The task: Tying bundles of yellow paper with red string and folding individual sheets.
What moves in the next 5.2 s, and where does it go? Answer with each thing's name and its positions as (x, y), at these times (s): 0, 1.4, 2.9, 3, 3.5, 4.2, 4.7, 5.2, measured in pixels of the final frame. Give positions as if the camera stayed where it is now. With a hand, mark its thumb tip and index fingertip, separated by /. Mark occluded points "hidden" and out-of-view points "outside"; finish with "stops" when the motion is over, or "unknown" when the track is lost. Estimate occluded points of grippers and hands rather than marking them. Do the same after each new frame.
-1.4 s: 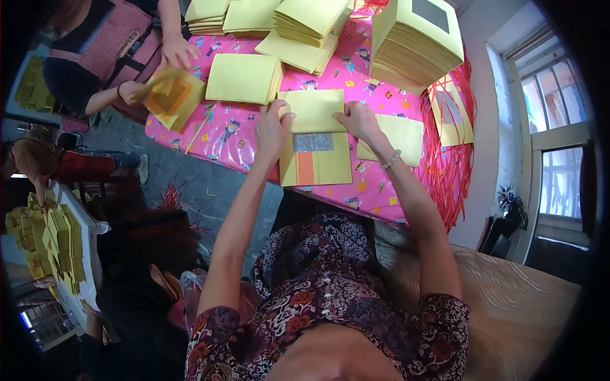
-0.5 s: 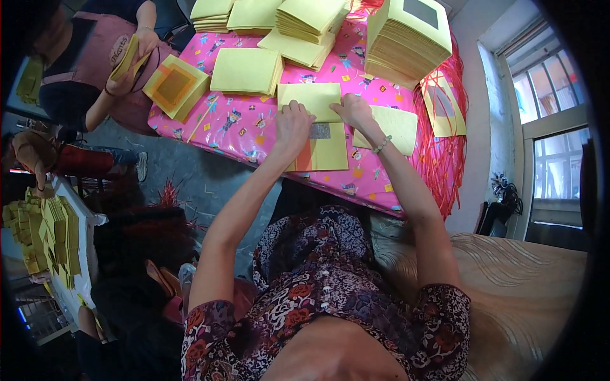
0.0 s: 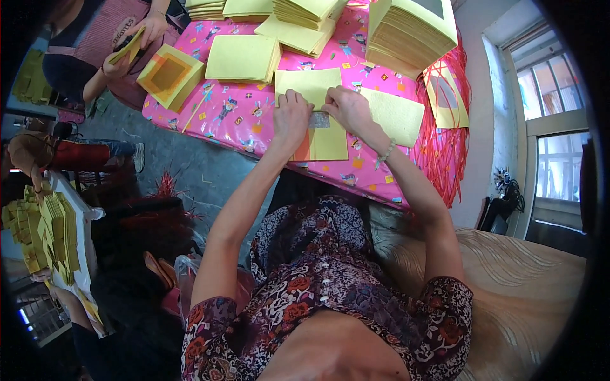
yellow paper sheet: (309, 88) (308, 89) (308, 85) (310, 83) (330, 52) (384, 110) stops
left hand: (312, 107)/(297, 101) (302, 107)/(289, 103) (280, 97)/(269, 96) (286, 97)/(273, 95) (289, 75)/(268, 53) (360, 120)/(353, 107) (359, 119)/(349, 105) (359, 118)/(348, 100)
right hand: (325, 105)/(334, 101) (310, 113)/(331, 100) (321, 104)/(324, 99) (323, 102)/(326, 101) (355, 80)/(380, 60) (403, 124)/(412, 121) (401, 125)/(412, 122) (398, 125)/(409, 123)

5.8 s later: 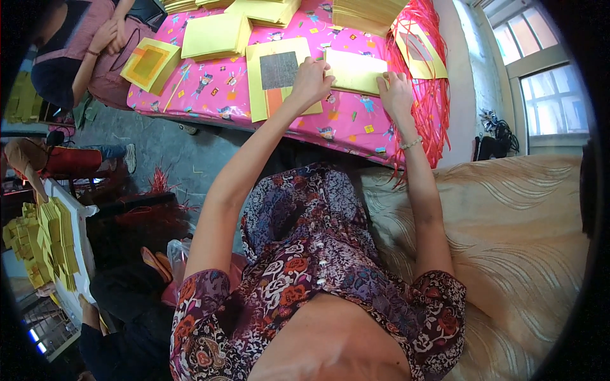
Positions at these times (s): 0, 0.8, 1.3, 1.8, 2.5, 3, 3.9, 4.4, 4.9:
yellow paper sheet with silver square: (280, 76) (280, 79) (278, 77) (277, 76) (274, 61) (277, 51) (278, 54) stops
left hand: (333, 77)/(327, 68) (271, 123)/(268, 108) (268, 114)/(267, 112) (268, 110)/(265, 111) (259, 81)/(256, 76) (262, 65)/(247, 54) (260, 71)/(255, 61) (261, 72)/(257, 63) (266, 73)/(267, 68)
right hand: (379, 80)/(387, 75) (309, 117)/(309, 98) (306, 111)/(312, 108) (305, 106)/(313, 105) (307, 81)/(309, 67) (303, 52)/(317, 51) (301, 57)/(313, 57) stops

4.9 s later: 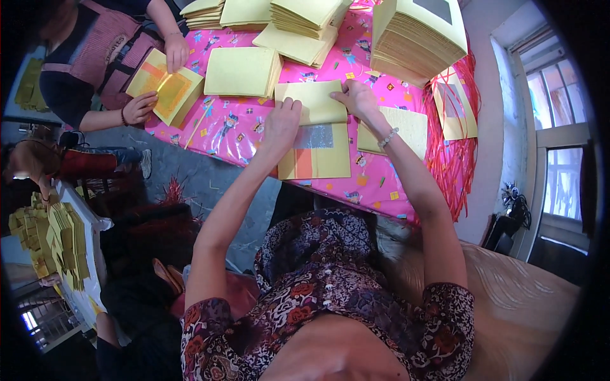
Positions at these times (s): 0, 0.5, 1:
left hand: (296, 115)/(297, 109) (303, 114)/(302, 110) (310, 117)/(301, 106)
right hand: (330, 96)/(346, 96) (317, 101)/(331, 96) (318, 118)/(329, 113)

